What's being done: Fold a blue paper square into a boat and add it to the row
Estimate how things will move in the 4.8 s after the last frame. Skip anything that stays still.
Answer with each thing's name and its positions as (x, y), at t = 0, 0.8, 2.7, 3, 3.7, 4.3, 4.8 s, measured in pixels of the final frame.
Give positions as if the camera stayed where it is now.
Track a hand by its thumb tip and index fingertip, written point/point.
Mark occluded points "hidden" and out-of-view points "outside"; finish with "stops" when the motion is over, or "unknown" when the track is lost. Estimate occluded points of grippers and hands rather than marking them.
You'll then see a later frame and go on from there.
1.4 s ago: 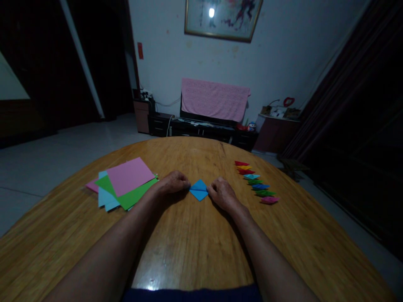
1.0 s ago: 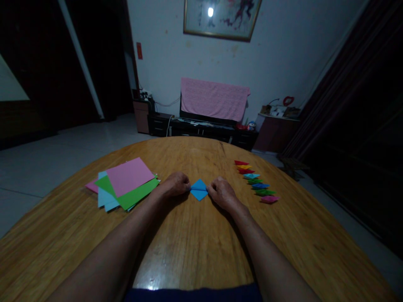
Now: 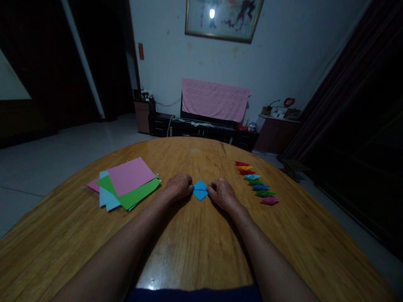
folded blue paper square: (200, 190) (200, 190) (200, 191) (201, 192) (202, 190) (205, 183) (204, 183)
right hand: (209, 187)/(210, 190) (208, 190)/(209, 191) (205, 188)/(204, 185) (204, 189)/(203, 183) (205, 185)/(205, 181) (209, 177)/(210, 174) (208, 179)/(209, 172)

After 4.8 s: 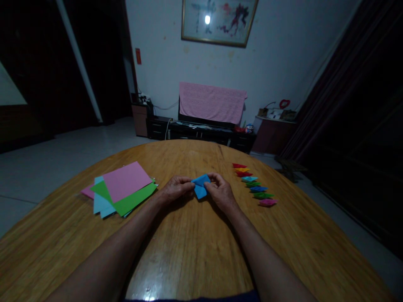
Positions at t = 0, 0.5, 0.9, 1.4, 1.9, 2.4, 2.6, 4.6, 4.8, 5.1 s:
right hand: (205, 182)/(206, 175) (202, 185)/(199, 182) (203, 185)/(200, 185) (203, 185)/(200, 185) (203, 185)/(200, 184) (203, 184)/(202, 184) (203, 184)/(202, 184) stops

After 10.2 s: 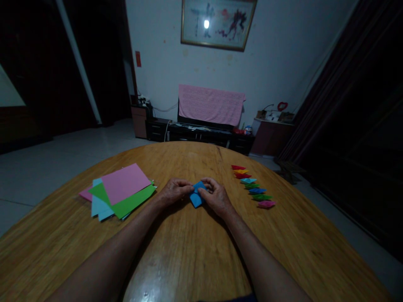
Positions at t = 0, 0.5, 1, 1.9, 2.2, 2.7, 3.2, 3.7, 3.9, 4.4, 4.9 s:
right hand: (199, 189)/(200, 182) (201, 187)/(200, 187) (200, 188)/(200, 188) (200, 187)/(202, 182) (199, 188)/(201, 183) (196, 191)/(197, 185) (195, 190)/(197, 185) (199, 189)/(197, 194) (197, 194)/(195, 191) (200, 193)/(200, 192) (200, 192)/(201, 192)

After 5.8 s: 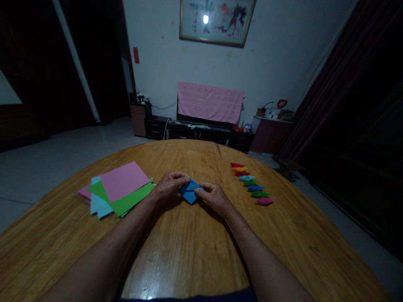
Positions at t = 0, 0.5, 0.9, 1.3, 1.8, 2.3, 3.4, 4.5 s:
left hand: (191, 180)/(188, 181) (189, 179)/(187, 180) (190, 178)/(188, 180) (189, 178)/(187, 178) (188, 177)/(187, 179) (190, 178)/(188, 179) (194, 183)/(190, 184) (196, 190)/(196, 181)

